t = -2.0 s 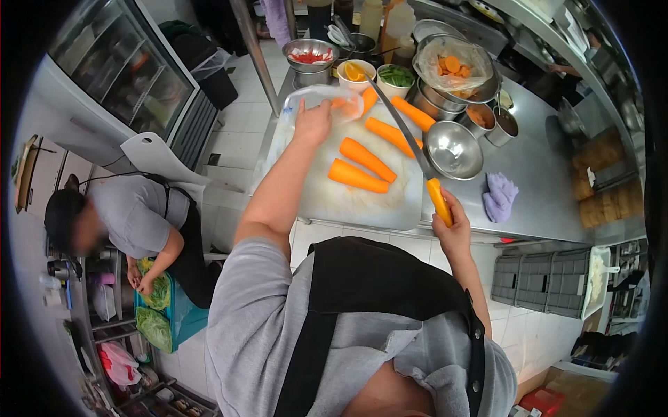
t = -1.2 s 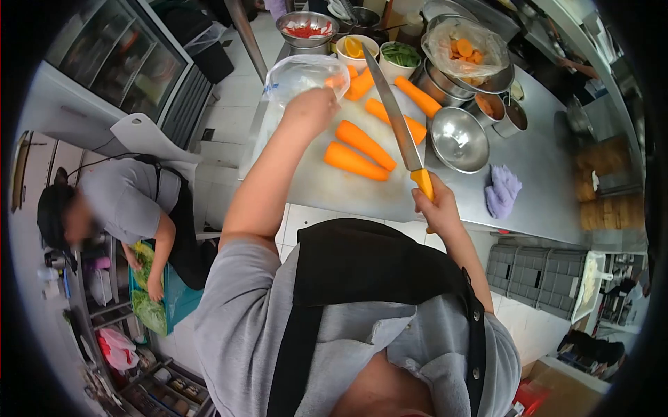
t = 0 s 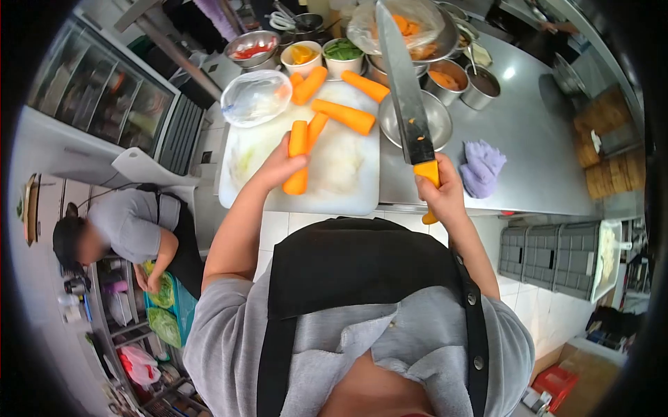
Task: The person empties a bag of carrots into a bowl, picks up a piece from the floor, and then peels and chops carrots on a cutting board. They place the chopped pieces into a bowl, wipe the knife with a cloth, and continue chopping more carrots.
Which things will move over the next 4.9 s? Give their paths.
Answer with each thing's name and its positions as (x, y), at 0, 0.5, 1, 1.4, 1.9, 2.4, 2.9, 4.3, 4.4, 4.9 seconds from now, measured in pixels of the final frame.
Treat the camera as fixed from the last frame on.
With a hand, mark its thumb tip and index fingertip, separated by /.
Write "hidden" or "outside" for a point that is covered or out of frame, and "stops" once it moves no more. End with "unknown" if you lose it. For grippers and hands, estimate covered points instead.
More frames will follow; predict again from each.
large knife with yellow handle: (411, 117) (426, 137) (514, 113) (542, 151) (532, 151) (457, 145) (378, 166) (430, 166) (430, 164) (425, 147)
thick peeled carrot: (297, 157) (336, 177) (452, 188) (463, 122) (460, 132) stops
peeled carrot: (315, 129) (366, 170) (477, 160) (464, 114) stops
purple cloth: (481, 168) (481, 168) (481, 168) (481, 168) (482, 179) (358, 188) (285, 142) (294, 159) stops
left hand: (310, 160)/(308, 139) (344, 164)/(379, 172) (470, 191)/(457, 159) (469, 138)/(464, 107) (474, 206)/(484, 189) (332, 183)/(359, 170) (308, 180)/(288, 144) unknown
right hand: (417, 180)/(420, 162) (428, 192)/(432, 182) (494, 167)/(499, 153) (524, 207)/(530, 195) (510, 207)/(516, 196) (436, 219)/(442, 204) (386, 240)/(388, 224) (445, 246)/(447, 228) (446, 246)/(447, 229) (430, 223)/(432, 206)

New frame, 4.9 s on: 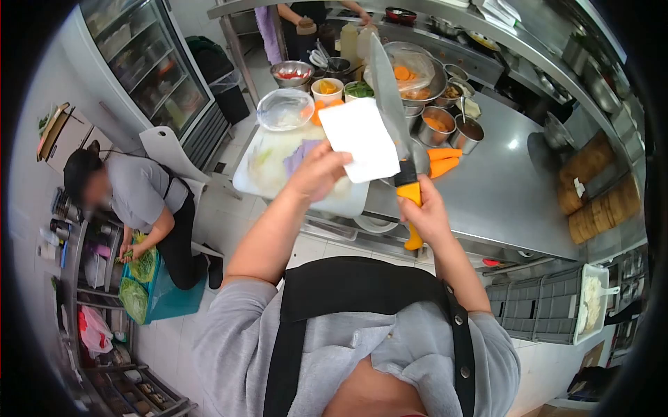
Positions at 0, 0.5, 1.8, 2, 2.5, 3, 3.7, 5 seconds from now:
large knife with yellow handle: (398, 141) (346, 139) (481, 199) (477, 197) (466, 190) (467, 197) (462, 193) (461, 192)
purple cloth: (301, 156) (301, 156) (301, 156) (301, 156) (301, 156) (301, 156) (310, 165) (409, 197)
white paper towel: (359, 139) (344, 164) (372, 120) (367, 128) (354, 126) (411, 131) (408, 137) hidden
left hand: (346, 153)/(355, 134) (363, 180)/(358, 162) (383, 121)/(384, 115) (378, 115)/(381, 124) (359, 119)/(358, 115) (400, 121)/(403, 113) (325, 182)/(325, 163) (392, 210)/(397, 207)
right hand: (398, 199)/(401, 187) (363, 210)/(361, 184) (474, 230)/(476, 223) (469, 223)/(470, 216) (454, 210)/(457, 207) stops

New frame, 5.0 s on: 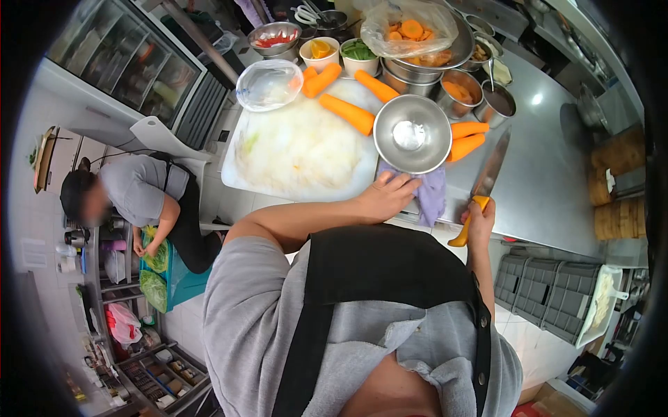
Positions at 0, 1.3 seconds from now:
large knife with yellow handle: (485, 182) (370, 154)
long peeled carrot: (348, 114) (313, 151)
purple cloth: (423, 190) (415, 178)
left hand: (402, 205)/(408, 200) (330, 159)/(323, 139)
right hand: (473, 203)/(476, 198) (389, 188)/(397, 182)

